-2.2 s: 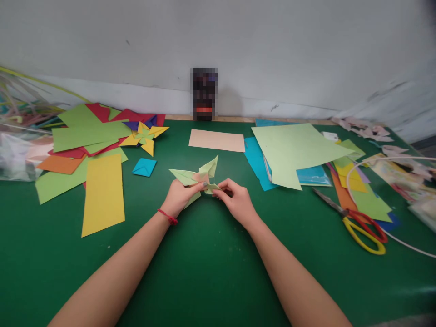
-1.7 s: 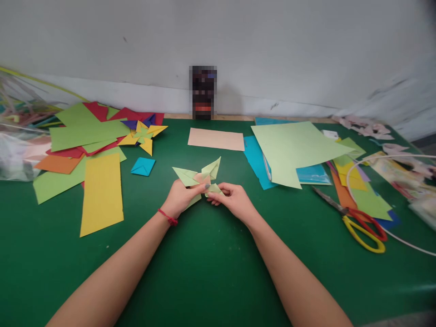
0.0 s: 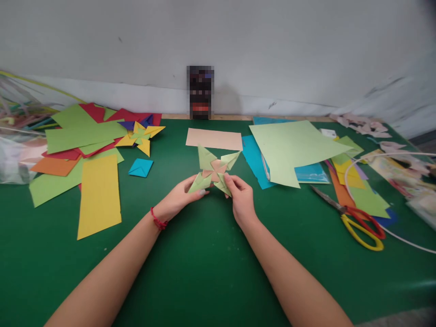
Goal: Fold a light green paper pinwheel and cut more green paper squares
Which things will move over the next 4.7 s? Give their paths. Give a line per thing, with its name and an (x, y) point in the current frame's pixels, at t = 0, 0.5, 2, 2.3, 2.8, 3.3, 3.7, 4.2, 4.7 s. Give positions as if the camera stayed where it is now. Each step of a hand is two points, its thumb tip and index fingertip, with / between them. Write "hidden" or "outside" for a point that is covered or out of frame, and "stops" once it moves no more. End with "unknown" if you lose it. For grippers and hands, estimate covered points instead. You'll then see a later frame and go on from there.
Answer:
left hand: (206, 191)/(211, 175) (209, 184)/(208, 182) (207, 184)/(204, 186) (202, 180)/(207, 183) (205, 184)/(203, 186) (205, 183)/(206, 187) (206, 184)/(207, 180) stops
right hand: (227, 177)/(222, 182) (214, 184)/(213, 188) (213, 185)/(216, 190) stops

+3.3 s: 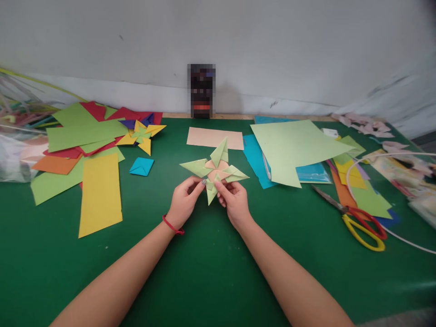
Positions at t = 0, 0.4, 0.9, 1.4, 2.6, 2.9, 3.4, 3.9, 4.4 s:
light green paper pinwheel with peach center: (217, 171) (217, 171) (217, 170) (215, 171) (216, 174) (218, 173) (216, 178) (113, 119) (113, 119)
light green paper strip: (283, 173) (283, 173) (283, 173) (283, 173) (283, 173) (283, 173) (283, 173) (283, 173) (287, 163)
left hand: (206, 182)/(207, 186) (207, 183)/(208, 180) (207, 184)/(207, 183) (207, 183)/(206, 182) (214, 188)/(209, 195) (216, 190)/(218, 196) (208, 181)/(209, 180) (169, 159)/(175, 152) (199, 180)/(203, 181)
right hand: (217, 183)/(219, 186) (217, 183)/(219, 186) (216, 182)/(218, 186) (215, 183)/(218, 187) (221, 181)/(219, 196) (225, 179)/(222, 195) (222, 180)/(222, 196) (218, 183)/(215, 185) (265, 167)/(263, 162)

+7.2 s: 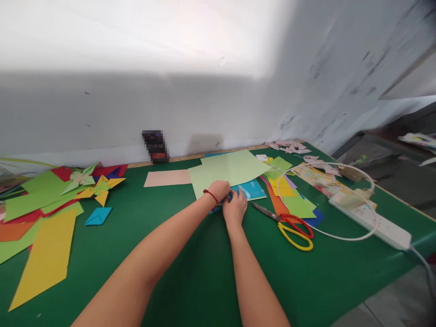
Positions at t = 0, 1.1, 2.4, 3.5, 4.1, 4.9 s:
large light green paper sheet: (233, 167) (197, 201) (167, 210) (173, 228) (176, 225) (182, 222)

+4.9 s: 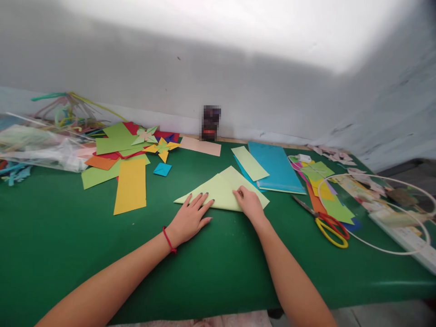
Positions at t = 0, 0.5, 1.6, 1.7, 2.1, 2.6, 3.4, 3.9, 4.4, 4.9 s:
large light green paper sheet: (225, 192) (227, 202) stops
right hand: (235, 191)/(237, 197) (238, 206)/(243, 212) (224, 186)/(228, 190) (225, 186)/(228, 190) (226, 185)/(229, 189) (226, 185)/(229, 190) (226, 184)/(230, 189) (224, 185)/(231, 190) stops

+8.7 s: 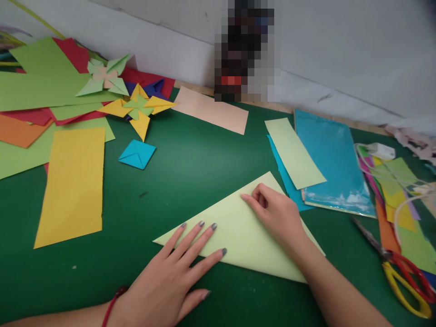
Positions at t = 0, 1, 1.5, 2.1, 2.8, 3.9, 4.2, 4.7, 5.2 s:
left hand: (205, 286)/(225, 253) (207, 293)/(223, 252) (208, 294)/(223, 251) (210, 299)/(224, 250) unknown

